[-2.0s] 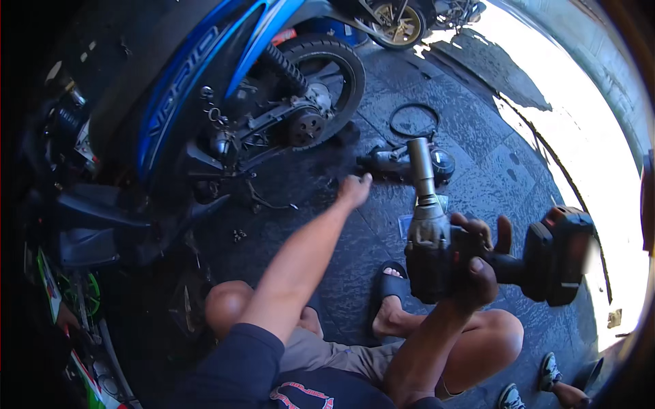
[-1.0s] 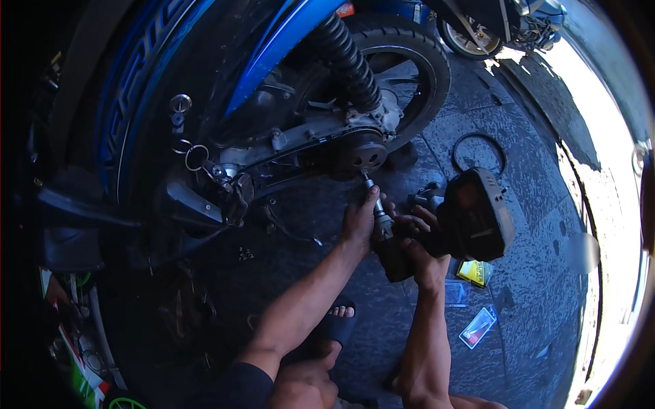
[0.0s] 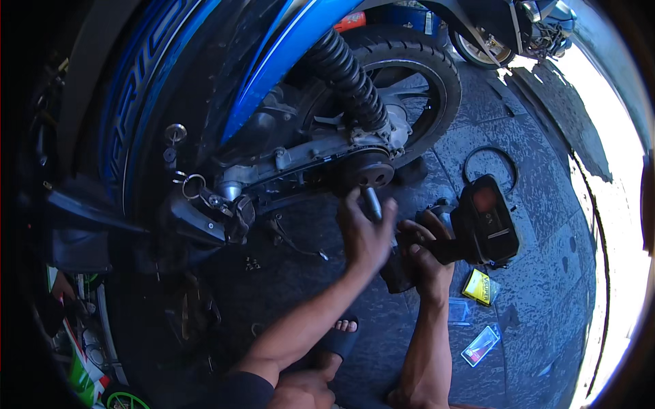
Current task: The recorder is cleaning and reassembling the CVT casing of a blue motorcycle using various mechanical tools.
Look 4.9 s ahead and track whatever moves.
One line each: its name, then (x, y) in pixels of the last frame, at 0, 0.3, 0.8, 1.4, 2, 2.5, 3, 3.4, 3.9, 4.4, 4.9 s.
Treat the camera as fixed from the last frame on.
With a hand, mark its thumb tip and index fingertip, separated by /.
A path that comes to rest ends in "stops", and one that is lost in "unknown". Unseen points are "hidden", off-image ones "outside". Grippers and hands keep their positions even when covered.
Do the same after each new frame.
cordless impact wrench: (438, 247) (444, 240) (442, 245) (442, 243) (442, 242) (443, 242) (446, 241) (444, 255) (406, 325) (223, 353) (205, 318)
left hand: (413, 208)/(382, 188) (479, 261)/(512, 188) (478, 257)/(514, 200) (478, 257)/(515, 199) (478, 259)/(515, 202) (481, 260)/(514, 202) (469, 259)/(476, 198) (384, 204)/(391, 217) (343, 326)/(333, 301) (199, 359)/(193, 358) (181, 320)/(183, 318)
right hand: (416, 252)/(425, 217) (420, 251)/(430, 215) (420, 249)/(432, 213) (422, 245)/(433, 209) (421, 244)/(432, 207) (421, 244)/(432, 208) (430, 246)/(438, 207) (426, 266)/(436, 223) (363, 346)/(382, 281) (433, 303)/(436, 276) (571, 315)/(575, 298)

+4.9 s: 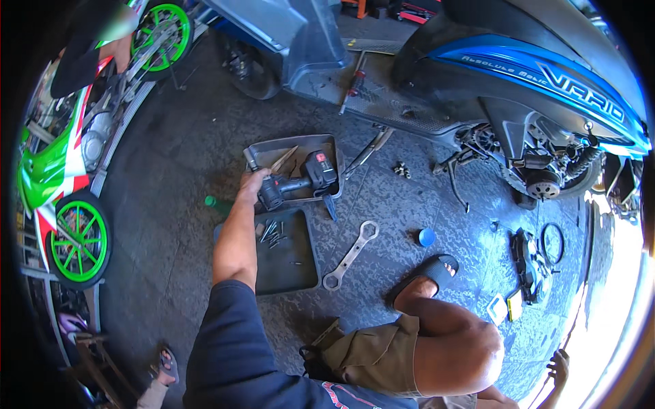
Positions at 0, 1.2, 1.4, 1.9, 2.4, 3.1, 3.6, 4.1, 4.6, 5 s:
large silver double ring spanner: (350, 256) (352, 250) (351, 249) (337, 226) hidden hidden hidden hidden hidden hidden
small round blue container: (426, 237) (426, 237) (426, 237) (426, 237) (426, 237) (358, 237) (198, 235) (204, 233) stops
dark green tray with bolts: (274, 254) (274, 254) (274, 254) (274, 254) (274, 254) (274, 254) (274, 254) (288, 259) (438, 257) (471, 255)
left hand: (268, 168)/(266, 168) (355, 256)/(348, 247) (352, 250)/(348, 247) (342, 223)/(338, 221) (298, 149)/(302, 147) (363, 242)/(347, 229) (208, 231)/(192, 236) (240, 268)/(237, 263) (384, 249)/(382, 242) (381, 219)/(380, 222)
right hand: (558, 352)/(560, 348) (546, 337)/(552, 328) (545, 345)/(550, 338) (543, 354)/(546, 349) (535, 355)/(540, 348) (538, 339)/(541, 329) (550, 348)/(554, 342) (554, 346)/(559, 339) (546, 345)/(553, 335) (557, 333)/(561, 324)

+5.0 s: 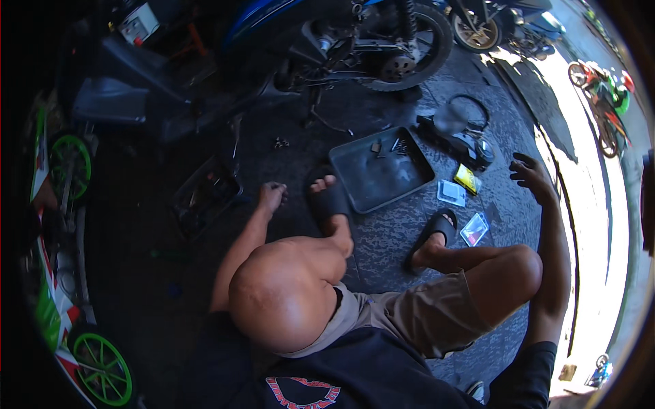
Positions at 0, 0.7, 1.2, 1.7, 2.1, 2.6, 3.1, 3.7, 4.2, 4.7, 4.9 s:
black CVT cover with kick lever: (455, 141) (455, 141) (455, 141) (455, 141) (451, 138) (448, 144) (466, 131) (449, 142) (440, 140) (483, 195) (489, 202)
dark wooden block: (409, 94) (409, 94) (407, 98) (435, 92) stops
left hand: (285, 188)/(287, 191) (297, 261)/(296, 268) (304, 233)/(300, 241) (304, 228)/(299, 236) (287, 223)/(280, 231) (374, 174)/(364, 180) (440, 124)/(453, 141) (438, 111)/(450, 122) (428, 124)/(442, 132) (471, 168)/(474, 179) (481, 178)/(479, 183)
right hand: (512, 162)/(513, 155) (423, 142)/(430, 139) (399, 103)/(423, 93) (443, 102)/(459, 101) (472, 136)/(477, 142) (475, 132)/(479, 138) (472, 129)/(481, 127) (450, 218)/(465, 209) (450, 229)/(461, 225) (501, 192)/(485, 179) (500, 193)/(490, 182)

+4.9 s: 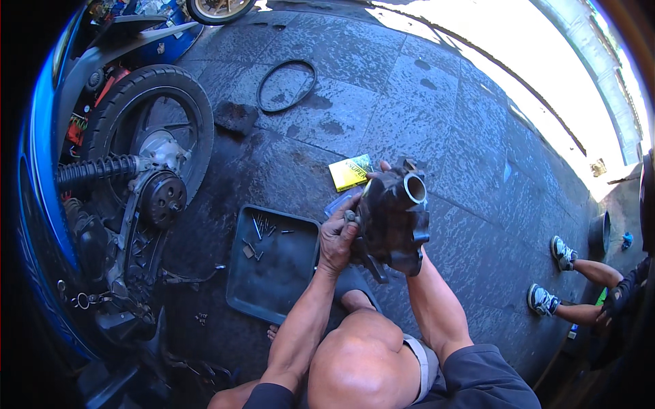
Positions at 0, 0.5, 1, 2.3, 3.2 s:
black CVT cover with kick lever: (392, 220) (393, 243) (341, 238) (351, 198) (356, 195)
left hand: (356, 223)/(362, 209) (379, 232)/(375, 232) (334, 226)/(322, 228) (333, 232)/(342, 235) (329, 233)/(339, 236)
right hand: (397, 190)/(374, 179) (413, 249)/(437, 211) (411, 218)/(419, 187) (393, 186)/(396, 166) (395, 188)/(396, 167)

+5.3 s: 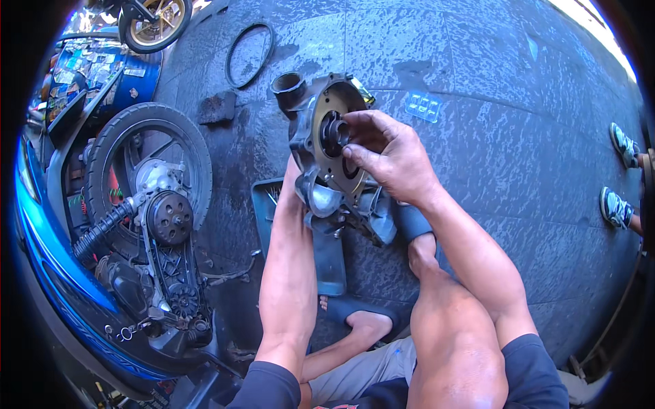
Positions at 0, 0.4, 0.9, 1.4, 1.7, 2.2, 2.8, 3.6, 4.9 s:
black CVT cover with kick lever: (336, 158) (337, 157) (340, 153) (342, 158) (347, 158) (357, 157) (340, 163) (336, 166) (368, 182)
left hand: (322, 134)/(340, 130) (329, 151)/(341, 140) (333, 156)/(341, 145) (306, 215)/(300, 214) (318, 202)/(329, 192) (321, 202)/(337, 197) (327, 201)/(329, 193) (317, 185)/(314, 180) (353, 176)/(365, 181)
right hand: (349, 151)/(346, 122) (368, 138)/(365, 117) (377, 75)/(378, 68) (278, 92)/(282, 86) (282, 88)/(277, 83) (289, 82)/(285, 83) (269, 102)/(265, 92) (264, 87)/(258, 81) (345, 197)/(372, 143)

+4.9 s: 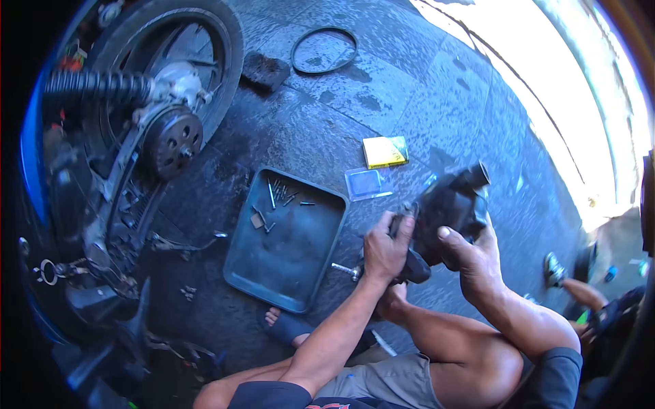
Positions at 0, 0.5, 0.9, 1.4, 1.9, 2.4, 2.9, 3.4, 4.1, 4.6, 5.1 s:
black CVT cover with kick lever: (428, 227) (424, 234) (429, 231) (423, 227) (423, 231) (424, 228) (426, 224) (430, 223) (416, 204) (390, 200) (379, 204)
left hand: (410, 217)/(400, 223) (359, 248)/(346, 252) (336, 235)/(352, 246) (333, 221)/(348, 227) (333, 228)/(348, 238) (336, 221)/(350, 229) (335, 211)/(344, 222) (339, 207)/(341, 216) (402, 173)/(407, 183) (377, 190)/(388, 190) (327, 212)/(357, 204)
right hand: (440, 231)/(454, 205) (470, 216)/(475, 196) (466, 227)/(469, 210) (461, 212)/(466, 197) (458, 228)/(465, 210) (457, 221)/(464, 205) (461, 212)/(468, 195) (468, 208)/(473, 192) (440, 212)/(441, 177) (410, 211)/(419, 186) (410, 207)/(418, 195)

